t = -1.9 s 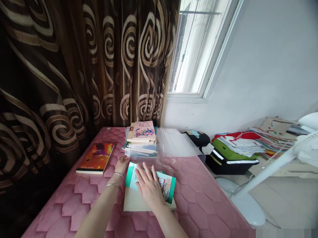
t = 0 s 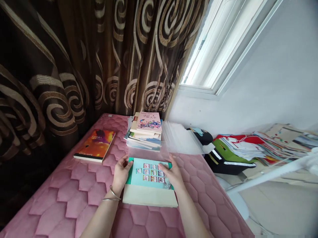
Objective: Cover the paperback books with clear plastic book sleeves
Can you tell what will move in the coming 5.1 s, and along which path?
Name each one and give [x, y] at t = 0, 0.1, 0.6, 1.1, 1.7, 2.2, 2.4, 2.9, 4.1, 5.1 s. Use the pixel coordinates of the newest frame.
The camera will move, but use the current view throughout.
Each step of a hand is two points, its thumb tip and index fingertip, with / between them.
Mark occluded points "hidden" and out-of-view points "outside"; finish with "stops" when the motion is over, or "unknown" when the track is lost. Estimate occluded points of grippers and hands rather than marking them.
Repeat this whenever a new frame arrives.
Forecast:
right hand: [159, 163]/[167, 154] [159, 163]/[166, 154] [160, 163]/[165, 155] [160, 162]/[165, 155] [164, 162]/[165, 156] [164, 164]/[165, 157] [163, 163]/[165, 158] [164, 163]/[164, 161] [165, 163]/[163, 165] [165, 165]/[163, 163]

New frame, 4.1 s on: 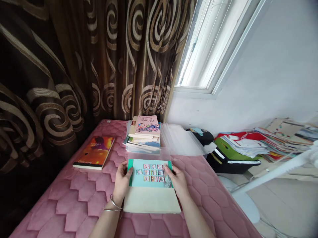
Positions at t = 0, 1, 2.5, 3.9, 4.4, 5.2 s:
left hand: [133, 167]/[130, 161] [133, 167]/[130, 165] [132, 167]/[130, 169] stops

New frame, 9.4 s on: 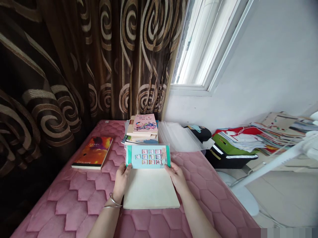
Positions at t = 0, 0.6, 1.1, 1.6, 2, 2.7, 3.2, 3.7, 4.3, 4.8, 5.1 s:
green paperback book: [150, 176] [150, 176] [150, 176] [149, 175] [150, 175] [150, 175] [150, 176] [150, 175] [151, 176] [149, 175] [143, 188]
clear plastic book sleeve: [148, 155] [148, 155] [148, 155] [147, 155] [148, 155] [148, 155] [147, 154] [147, 154] [148, 154] [148, 154] [140, 165]
left hand: [131, 164]/[130, 168] [131, 163]/[131, 167] [131, 164]/[131, 166] [132, 164]/[131, 165] [131, 164]/[131, 165] [131, 164]/[131, 166] [131, 164]/[131, 165] [131, 163]/[131, 164] [142, 188]/[141, 180] [152, 210]/[159, 198] outside/[156, 221]
right hand: [165, 165]/[161, 161] [165, 165]/[161, 162] [165, 164]/[161, 162] [164, 165]/[161, 164] [164, 165]/[161, 163] [165, 164]/[162, 164] [166, 164]/[164, 165] [166, 163]/[166, 168] [166, 164]/[166, 168] [168, 164]/[168, 170] [161, 170]/[161, 176]

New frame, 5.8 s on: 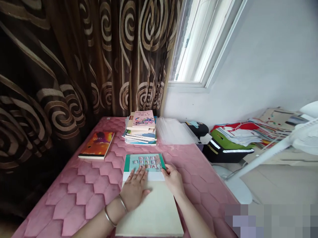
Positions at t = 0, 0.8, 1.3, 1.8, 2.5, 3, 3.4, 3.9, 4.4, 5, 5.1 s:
left hand: [150, 190]/[148, 172] [144, 170]/[145, 159] [147, 168]/[144, 157] [146, 169]/[143, 155] [141, 165]/[143, 156] [145, 170]/[147, 158] [139, 164]/[137, 156] [142, 167]/[142, 157] unknown
right hand: [163, 168]/[162, 165] [163, 170]/[160, 166] [152, 167]/[151, 161] [142, 162]/[145, 154] [152, 162]/[156, 155] [137, 161]/[141, 154] [149, 163]/[153, 155] [149, 164]/[154, 155] [136, 161]/[140, 155] [152, 162]/[156, 156] [152, 163]/[156, 156]

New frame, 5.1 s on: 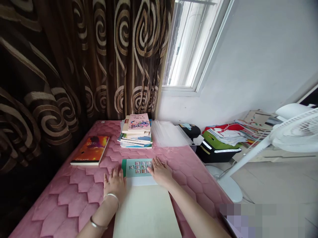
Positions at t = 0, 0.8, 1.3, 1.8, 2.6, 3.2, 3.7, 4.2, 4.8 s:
left hand: [123, 178]/[122, 170] [123, 183]/[123, 184] [124, 184]/[124, 185] [123, 183]/[123, 186] [121, 182]/[123, 186] [137, 188]/[137, 180] [166, 189]/[160, 175] unknown
right hand: [148, 166]/[152, 159] [120, 159]/[129, 159] [120, 173]/[127, 170] [120, 170]/[126, 170] [128, 171]/[128, 167] [159, 176]/[156, 178] [159, 171]/[163, 169] [156, 160]/[161, 161] [155, 158]/[160, 158]

